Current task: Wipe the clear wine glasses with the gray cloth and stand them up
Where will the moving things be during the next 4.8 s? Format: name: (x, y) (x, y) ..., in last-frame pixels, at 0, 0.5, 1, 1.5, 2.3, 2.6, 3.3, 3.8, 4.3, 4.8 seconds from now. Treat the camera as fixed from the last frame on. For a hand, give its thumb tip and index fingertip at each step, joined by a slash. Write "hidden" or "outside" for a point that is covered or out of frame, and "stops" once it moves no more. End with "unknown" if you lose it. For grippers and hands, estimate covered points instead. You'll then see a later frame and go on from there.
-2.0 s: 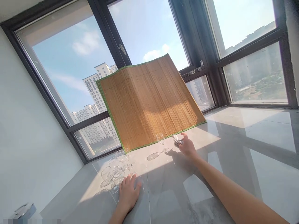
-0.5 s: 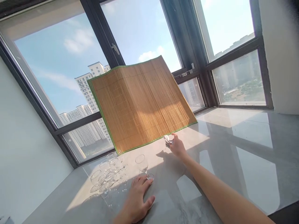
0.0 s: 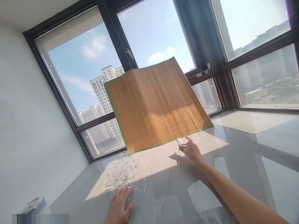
gray cloth: (182, 144) (181, 145) (180, 145) (179, 145) (156, 172) (164, 159) (164, 158) (164, 168) (167, 158) (160, 167)
clear wine glass: (148, 178) (148, 178) (148, 178) (136, 178) (152, 171) (161, 166) (159, 167) (159, 169) (160, 166) (149, 161)
left hand: (132, 202)/(132, 189) (128, 200)/(123, 213) (130, 193)/(128, 184) (132, 183)/(134, 189) (146, 172)/(151, 170) (154, 171)/(158, 170) (152, 172)/(156, 170) (152, 172)/(155, 169) (159, 171)/(160, 177) (156, 167)/(158, 169)
right hand: (186, 148)/(185, 138) (183, 147)/(183, 139) (182, 148)/(182, 139) (182, 147)/(181, 139) (166, 175)/(154, 163) (172, 161)/(163, 150) (168, 160)/(165, 147) (171, 167)/(162, 154) (166, 156)/(169, 147) (163, 168)/(162, 155)

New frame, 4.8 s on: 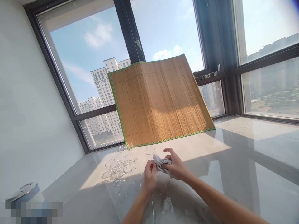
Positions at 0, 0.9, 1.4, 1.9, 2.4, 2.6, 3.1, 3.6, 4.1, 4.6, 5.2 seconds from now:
gray cloth: (161, 163) (180, 142) (182, 140) (176, 145) (172, 148) (173, 148) (172, 148) (148, 164) (156, 153) (148, 165) (155, 160)
clear wine glass: (150, 157) (162, 151) (170, 141) stops
clear wine glass: hidden hidden hidden (111, 167) (111, 167) (110, 169) (117, 163) (145, 158) (150, 164) stops
left hand: (157, 163)/(158, 165) (168, 160)/(168, 159) (171, 151)/(169, 152) (136, 164)/(128, 162) (118, 164)/(102, 162) (114, 168)/(98, 168) (119, 167)/(115, 162) (140, 165)/(142, 161) (141, 165)/(146, 165) (139, 168)/(144, 164) (138, 169)/(144, 164)
right hand: (164, 164)/(164, 152) (180, 141)/(187, 136) (182, 141)/(187, 136) (177, 146)/(180, 139) (174, 149)/(175, 142) (174, 149)/(176, 141) (174, 150)/(175, 142) (156, 168)/(145, 154) (161, 157)/(158, 146) (152, 166)/(150, 149) (160, 164)/(153, 151)

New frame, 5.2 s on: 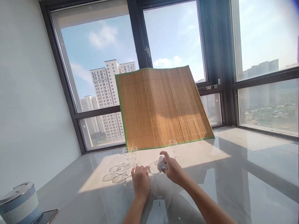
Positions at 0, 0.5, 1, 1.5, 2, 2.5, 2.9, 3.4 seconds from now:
gray cloth: (162, 164) (164, 162) (164, 162) (164, 165) (166, 163) (160, 169) (161, 170) (175, 156)
clear wine glass: (155, 167) (159, 167) (157, 166) (158, 167) (159, 167) (145, 164) (156, 164) (176, 154)
left hand: (144, 172)/(149, 168) (150, 174)/(154, 173) (149, 172)/(152, 171) (151, 174)/(154, 173) (156, 173)/(157, 175) (152, 166)/(153, 172) (156, 171)/(158, 174) (131, 166)/(124, 162)
right hand: (167, 168)/(161, 155) (167, 163)/(166, 151) (167, 163)/(165, 151) (168, 166)/(164, 153) (167, 161)/(167, 151) (165, 168)/(161, 153) (165, 171)/(158, 152) (179, 157)/(175, 143)

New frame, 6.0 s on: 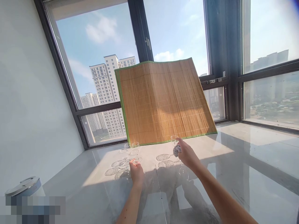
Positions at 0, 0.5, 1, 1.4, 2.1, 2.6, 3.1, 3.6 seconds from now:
gray cloth: (177, 151) (171, 148) (160, 158) (169, 155) (166, 159) (166, 161) (162, 161) (165, 160)
clear wine glass: (134, 157) (138, 157) (158, 162) (159, 160) (157, 162) (161, 165) (156, 162) (159, 163)
left hand: (138, 162)/(135, 159) (139, 162)/(137, 158) (152, 167)/(157, 167) (151, 164)/(154, 161) (146, 167)/(151, 163) (154, 170)/(156, 174) (149, 167)/(151, 168) (154, 168)/(154, 174)
right hand: (181, 153)/(174, 141) (177, 154)/(171, 142) (168, 165)/(159, 153) (172, 160)/(169, 148) (169, 161)/(166, 150) (172, 162)/(166, 148) (165, 161)/(162, 150) (167, 156)/(167, 148)

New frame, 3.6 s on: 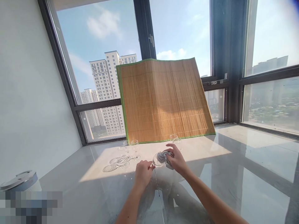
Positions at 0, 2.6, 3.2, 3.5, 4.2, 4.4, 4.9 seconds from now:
gray cloth: (164, 158) (179, 141) (155, 163) (142, 157) (152, 155) (154, 156) (151, 157)
clear wine glass: (157, 161) hidden (184, 156) stops
clear wine glass: (124, 159) (124, 159) (122, 155) (126, 154) (142, 155) (143, 152) (146, 155)
left hand: (153, 165)/(152, 171) (168, 172)/(170, 169) (127, 160)/(117, 155) (129, 159)/(129, 155) (141, 160)/(144, 161) (140, 157)/(142, 156) (139, 160)/(141, 158)
right hand: (166, 154)/(166, 147) (181, 145)/(185, 138) (159, 167)/(153, 154) (148, 163)/(145, 149) (154, 158)/(151, 149) (156, 156)/(156, 148) (153, 156)/(154, 148)

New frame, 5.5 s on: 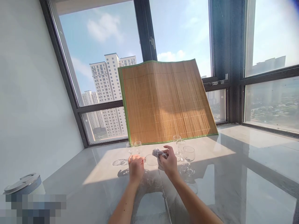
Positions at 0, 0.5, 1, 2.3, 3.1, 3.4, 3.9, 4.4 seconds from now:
gray cloth: (159, 156) (163, 155) (154, 158) (155, 164) (166, 151) (165, 149) (151, 168) (151, 167)
clear wine glass: (149, 160) (152, 155) (150, 161) (150, 156) (167, 144) (168, 143) (169, 145) (169, 145)
left hand: (142, 161)/(146, 162) (147, 160)/(148, 163) (143, 163)/(146, 165) (148, 162)/(149, 165) (140, 164)/(141, 159) (141, 164)/(141, 159) (142, 164)/(141, 157) (142, 165)/(142, 160)
right hand: (161, 155)/(163, 148) (164, 154)/(167, 149) (157, 157)/(158, 150) (158, 161)/(156, 145) (170, 149)/(166, 142) (169, 146)/(165, 139) (153, 170)/(147, 156) (156, 169)/(150, 155)

